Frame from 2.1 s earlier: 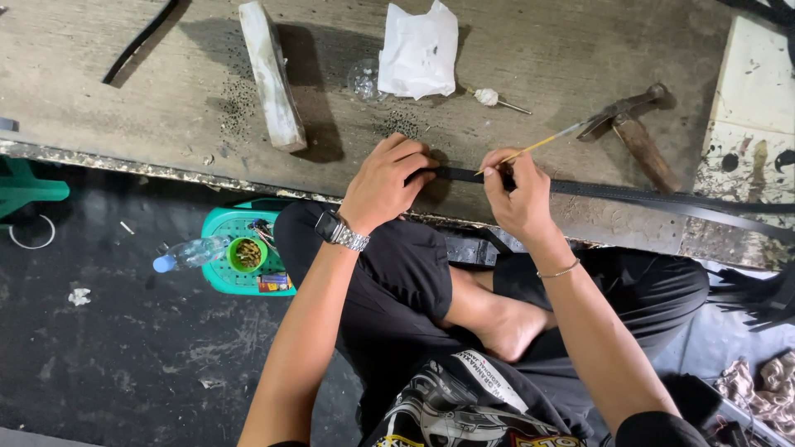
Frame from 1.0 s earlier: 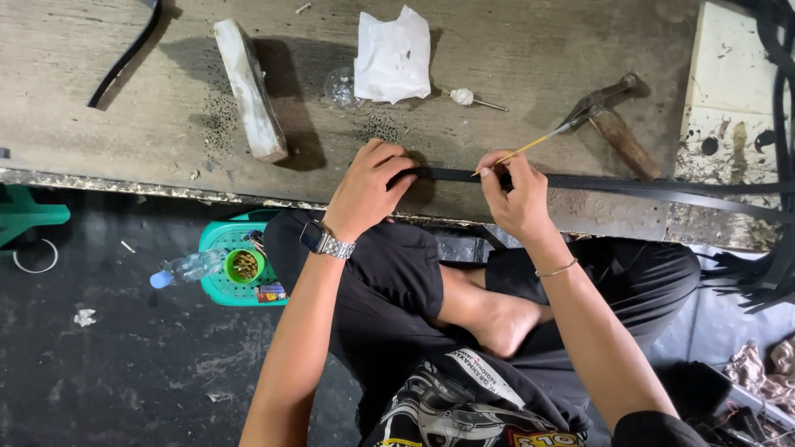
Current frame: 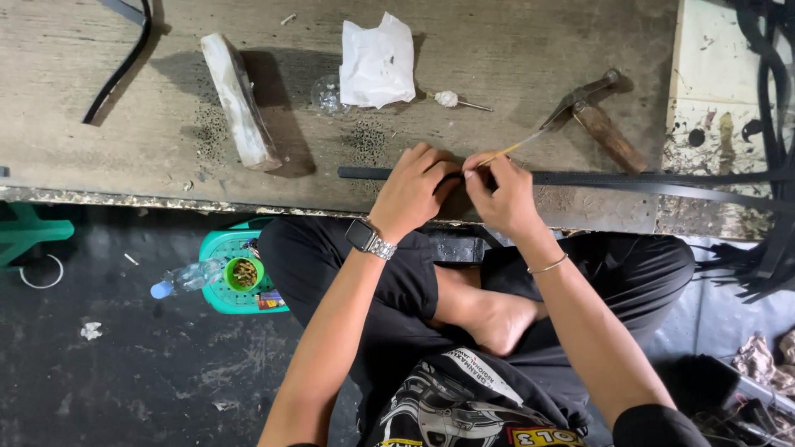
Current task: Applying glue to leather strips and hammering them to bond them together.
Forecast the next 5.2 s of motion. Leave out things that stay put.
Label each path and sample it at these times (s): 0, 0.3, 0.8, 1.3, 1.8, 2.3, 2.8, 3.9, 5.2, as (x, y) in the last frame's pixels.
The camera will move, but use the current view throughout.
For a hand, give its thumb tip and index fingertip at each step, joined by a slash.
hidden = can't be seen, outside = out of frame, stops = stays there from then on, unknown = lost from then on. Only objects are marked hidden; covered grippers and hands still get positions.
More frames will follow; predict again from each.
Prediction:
thin yellow-handled brush: (513, 148) (536, 151) (506, 170) (562, 146) (523, 169) (572, 153) (532, 178) (609, 148) (600, 168)
long black leather strip: (571, 180) (573, 182) (571, 182) (586, 185) (584, 185) (588, 187) (583, 186) (616, 189) (615, 189)
right hand: (471, 172)/(471, 170) (487, 170)/(489, 170) (481, 175)/(479, 177) (507, 171)/(509, 171) (498, 178)/(498, 181) (519, 172)/(519, 172) (510, 179)/(506, 181) (547, 172)/(547, 172) (545, 179)/(546, 180)

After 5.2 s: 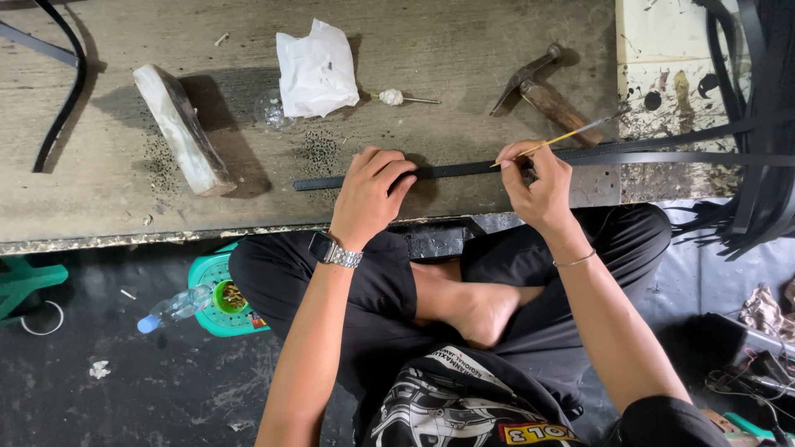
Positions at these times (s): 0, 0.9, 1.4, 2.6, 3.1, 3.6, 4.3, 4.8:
thin yellow-handled brush: (559, 139) (553, 130) (577, 131) (592, 132) (606, 123) (368, 74) (358, 70) (358, 70)
long black leather strip: (574, 159) (574, 160) (592, 157) (545, 162) (542, 165) (508, 171) (555, 174) outside
long black leather strip: (640, 145) (640, 145) (640, 145) (640, 145) (531, 153) (543, 152) stops
left hand: (417, 172)/(415, 169) (419, 171)/(416, 167) (421, 171)/(418, 167) (415, 169)/(415, 167) (413, 156)/(410, 145) (385, 181)/(380, 174) (421, 191)/(418, 188) (442, 171)/(437, 160)
right hand: (506, 158)/(506, 159) (504, 159)/(501, 159) (521, 155)/(522, 156) (567, 135)/(568, 132) (563, 135)/(560, 132) (389, 136)/(383, 110) (541, 168)/(519, 158) (461, 27)/(478, 6)

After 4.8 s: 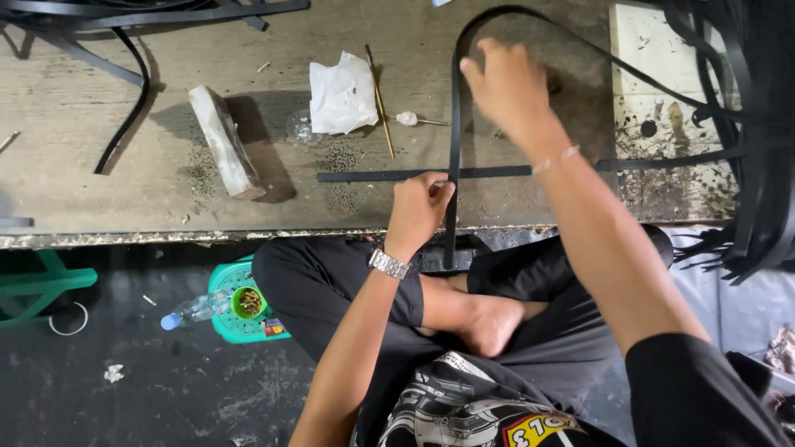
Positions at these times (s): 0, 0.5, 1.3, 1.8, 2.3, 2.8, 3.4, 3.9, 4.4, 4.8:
metal punch with white wrapped grip: (415, 119) (415, 119) (437, 171) (432, 162) (420, 158) (402, 154) (400, 153) (402, 155) (434, 167) (442, 166)
long black leather strip: (509, 10) (521, 15) (520, 18) (510, 17) (456, 77) (451, 85) stops
left hand: (449, 189)/(445, 180) (422, 138)/(430, 133) (455, 181)/(452, 155) (439, 166)/(436, 138) (422, 157)/(424, 146) (394, 148)/(397, 135) (392, 147)/(395, 133) (395, 149)/(399, 134) (433, 162)/(440, 149) (438, 162)/(449, 152)
right hand: (469, 66)/(485, 49) (454, 195)/(459, 162) (447, 202)/(446, 168) (446, 214)/(453, 166) (447, 216)/(457, 174) (451, 225)/(455, 169) (452, 207)/(453, 165) (453, 215)/(453, 166) (450, 217)/(456, 162) (451, 214)/(459, 162)

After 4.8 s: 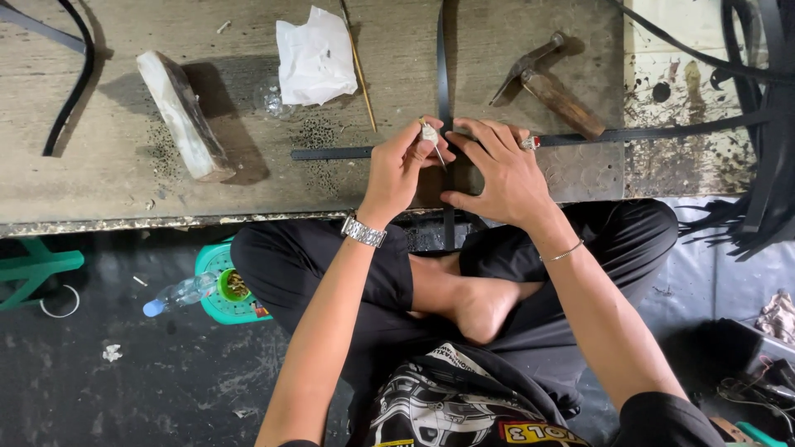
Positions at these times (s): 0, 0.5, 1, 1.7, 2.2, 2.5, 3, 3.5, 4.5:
metal punch with white wrapped grip: (432, 140) (437, 144) (410, 134) (412, 137) (432, 140) (438, 140) (439, 142) (440, 143) (452, 159)
left hand: (428, 136)/(440, 124) (435, 144)/(444, 119) (402, 133)/(406, 99) (419, 140)/(414, 114) (434, 138)/(438, 124) (439, 140)/(443, 126) (443, 141)/(447, 126) (448, 144)/(449, 125) (447, 168)/(459, 146)
right hand: (444, 193)/(451, 135) (441, 195)/(453, 136) (444, 192)/(450, 133) (439, 193)/(447, 137) (442, 195)/(449, 138) (444, 194)/(451, 138) (443, 194)/(451, 138) (443, 195)/(452, 139) (543, 95)/(567, 88)

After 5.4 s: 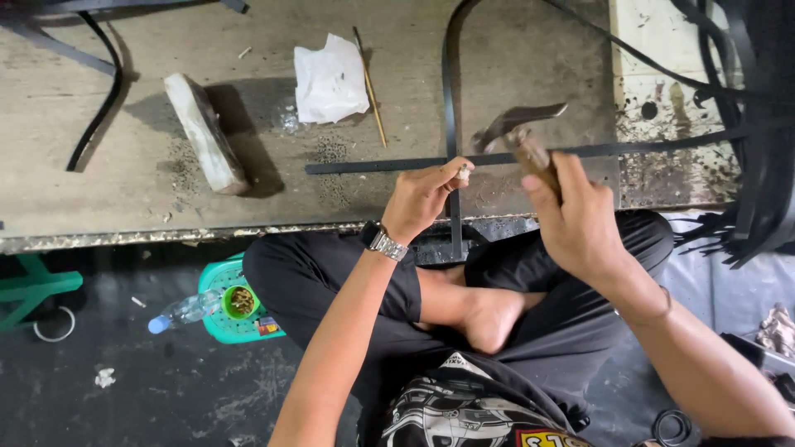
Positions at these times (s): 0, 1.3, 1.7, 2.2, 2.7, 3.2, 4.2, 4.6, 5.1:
wooden-handled hammer: (534, 155) (547, 108) (547, 108) (547, 108) (547, 108) (552, 98) (553, 106) (541, 104) (541, 104)
metal punch with white wrapped grip: (462, 174) (440, 152) (443, 154) (445, 150) (447, 152) (459, 159) (458, 161) (440, 146) (433, 143)
left hand: (464, 176)/(474, 156) (441, 152)/(444, 137) (447, 156)/(450, 142) (446, 149)/(450, 137) (446, 150)/(451, 134) (457, 161)/(466, 141) (460, 162)/(466, 143) (441, 147)/(448, 136) (431, 141)/(435, 125)
right hand: (523, 181)/(535, 162) (451, 201)/(457, 155) (451, 201)/(458, 156) (451, 202)/(460, 157) (452, 203)/(460, 158) (540, 116)/(562, 107) (547, 120)/(566, 104) (445, 194)/(453, 145) (445, 206)/(457, 155)

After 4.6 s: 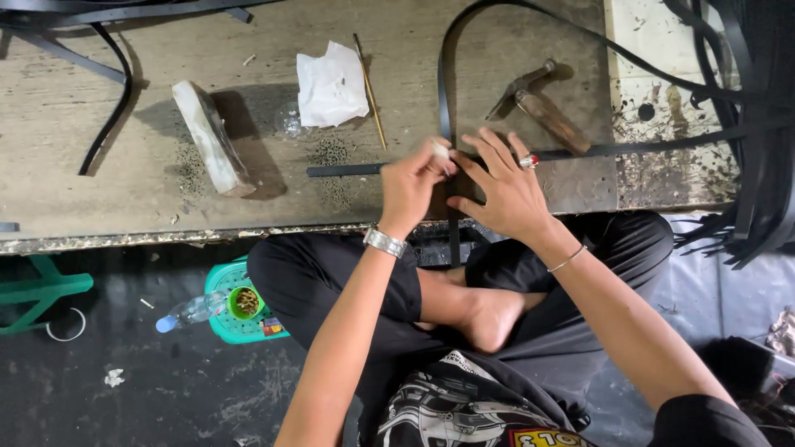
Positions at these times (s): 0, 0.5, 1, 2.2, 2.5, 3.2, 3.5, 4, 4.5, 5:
wooden-handled hammer: (542, 112) (542, 112) (542, 112) (543, 114) (507, 162) (536, 108) stops
metal punch with white wrapped grip: (441, 153) (435, 150) (440, 154) (454, 168) (458, 169) (457, 167) (446, 158) (430, 152) (440, 156) (442, 158)
left hand: (442, 154)/(449, 143) (433, 148)/(436, 132) (443, 155)/(446, 141) (457, 171)/(461, 147) (457, 171)/(462, 148) (458, 169)/(465, 147) (454, 161)/(460, 159) (430, 151)/(433, 134) (442, 157)/(445, 142) (446, 160)/(450, 145)
right hand: (447, 200)/(455, 151) (447, 212)/(458, 161) (448, 213)/(459, 163) (533, 137)/(556, 126) (501, 191)/(523, 168) (547, 133)/(551, 106) (445, 199)/(453, 154) (445, 214)/(452, 160) stops

